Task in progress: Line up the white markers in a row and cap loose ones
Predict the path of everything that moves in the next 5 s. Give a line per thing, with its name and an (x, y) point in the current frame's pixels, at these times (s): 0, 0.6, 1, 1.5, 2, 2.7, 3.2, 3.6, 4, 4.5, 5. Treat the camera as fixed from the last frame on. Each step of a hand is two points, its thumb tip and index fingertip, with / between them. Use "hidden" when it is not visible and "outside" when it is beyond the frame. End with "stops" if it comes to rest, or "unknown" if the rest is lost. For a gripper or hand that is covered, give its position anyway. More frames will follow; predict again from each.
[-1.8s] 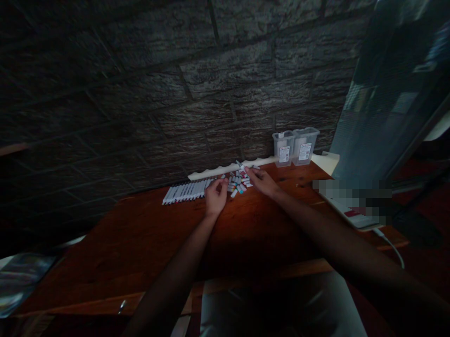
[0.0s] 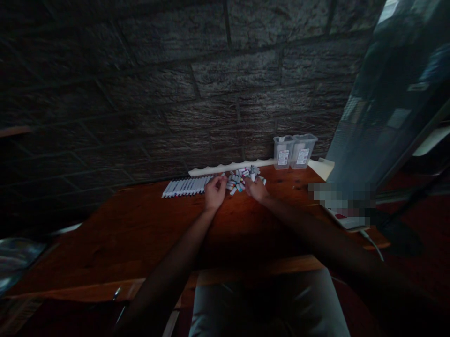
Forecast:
white marker: (246, 175) (242, 179) (251, 178) (252, 174) (254, 173) (252, 171) (255, 169) (253, 169) (250, 172) (257, 162) (260, 167)
white marker cap with green end: hidden hidden hidden (239, 183) (238, 186) (234, 181) (233, 180) (234, 181) (234, 182) (231, 178) (236, 181)
left hand: (225, 178)/(228, 180) (228, 178)/(229, 181) (229, 179)/(230, 182) (240, 189)/(241, 190) (239, 189)/(239, 186) (237, 184)/(236, 181) (236, 184)/(235, 180) (237, 184)/(235, 180) (237, 185)/(236, 181) (233, 182)/(233, 178) (237, 185)/(236, 181)

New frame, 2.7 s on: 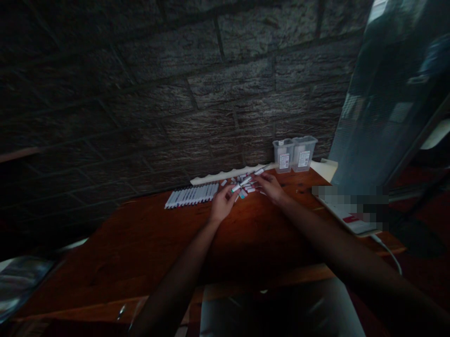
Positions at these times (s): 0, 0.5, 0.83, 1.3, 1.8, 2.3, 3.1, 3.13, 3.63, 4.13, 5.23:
white marker: (253, 177) (256, 175) (254, 176) (251, 179) (258, 168) (261, 173) (256, 179) (256, 179) (256, 170) (248, 177) (252, 173)
white marker cap with green end: (236, 188) (235, 188) (236, 188) (236, 189) (232, 185) (238, 189) (238, 191) (238, 191) (247, 189) (257, 187) hidden
right hand: (251, 176)/(253, 179) (254, 173)/(257, 177) (252, 174)/(254, 179) (249, 177)/(251, 183) (260, 166)/(258, 166) (250, 175)/(251, 184) (243, 187)/(244, 191) (242, 187)/(244, 191) (251, 177)/(252, 180) (251, 176)/(249, 182) (252, 173)/(253, 178)

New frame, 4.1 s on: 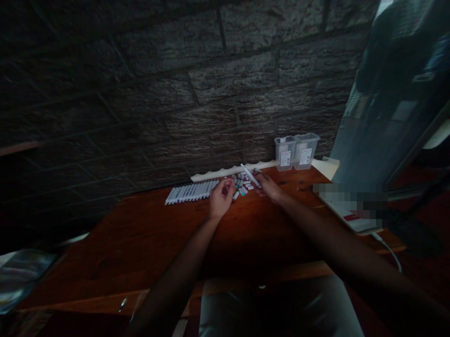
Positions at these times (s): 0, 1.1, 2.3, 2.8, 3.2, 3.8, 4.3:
white marker: (249, 174) (253, 170) (253, 179) (259, 173) (252, 173) (212, 168) (215, 171)
white marker cap with green end: (257, 184) hidden (251, 185) (257, 179) (245, 189) hidden hidden
left hand: (234, 185)/(233, 181) (233, 185)/(233, 182) (238, 195)/(239, 193) (239, 195)/(238, 194) (240, 189)/(240, 187) (217, 179)/(216, 176) (221, 181)/(218, 176)
right hand: (251, 173)/(250, 179) (253, 170)/(253, 175) (254, 175)/(254, 173) (258, 169)/(258, 168) (250, 177)/(252, 173) (259, 184)/(258, 180) (253, 185)/(252, 185)

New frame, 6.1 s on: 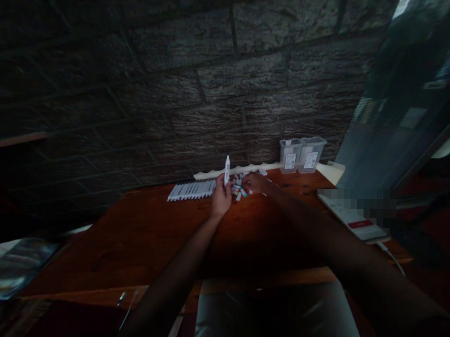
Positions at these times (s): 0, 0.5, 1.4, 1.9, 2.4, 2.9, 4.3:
white marker: (227, 171) (231, 177) (239, 179) (240, 180) (240, 180) (241, 181) (252, 192)
white marker cap with green end: hidden (259, 173) (261, 173) (261, 174) (265, 164) (257, 170) (265, 189)
left hand: (229, 184)/(227, 175) (230, 187)/(231, 180) (238, 186)/(238, 185) (238, 186)/(238, 185) (239, 187)/(238, 186) (240, 188)/(239, 185) (250, 197)/(249, 196)
right hand: (245, 185)/(243, 187) (258, 183)/(256, 166) (260, 175)/(256, 170) (260, 175)/(257, 171) (262, 168)/(262, 161) (258, 171)/(255, 168) (276, 156)/(275, 176)

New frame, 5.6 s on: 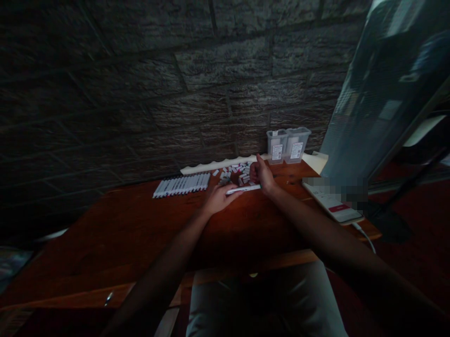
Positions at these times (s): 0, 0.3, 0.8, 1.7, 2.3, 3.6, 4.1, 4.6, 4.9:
white marker: (243, 189) (234, 179) (234, 176) (233, 176) (236, 177) (256, 179) (253, 179) (254, 176) (257, 178)
white marker cap with green end: (255, 187) (246, 173) (244, 171) (244, 171) (248, 168) (256, 168) (249, 165) (254, 164) (257, 166)
left hand: (240, 193)/(240, 190) (233, 185)/(231, 183) (229, 182)/(230, 177) (229, 182)/(228, 181) (233, 185)/(233, 180) (225, 177)/(229, 181) stops
right hand: (260, 151)/(255, 170) (245, 162)/(247, 173) (241, 169)/(243, 171) (244, 168)/(246, 167) (242, 176)/(242, 170) (254, 153)/(253, 169) (246, 158)/(245, 166) (254, 152)/(247, 168) (256, 153)/(252, 166)

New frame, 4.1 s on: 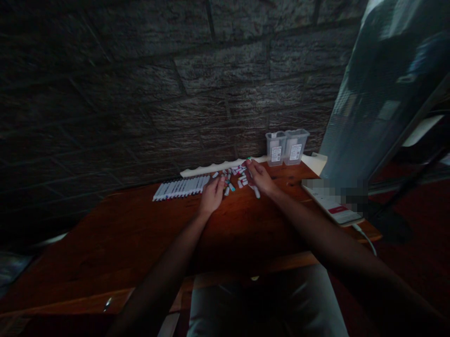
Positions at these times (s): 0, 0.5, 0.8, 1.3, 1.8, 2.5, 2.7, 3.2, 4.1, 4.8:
right hand: (246, 160)/(245, 168) (253, 155)/(247, 170) (255, 155)/(251, 169) (257, 154)/(250, 171) (253, 155)/(250, 169) (254, 156)/(246, 170) (253, 155)/(248, 173) (249, 160)/(250, 167) (252, 158)/(250, 170) (253, 157)/(247, 167)

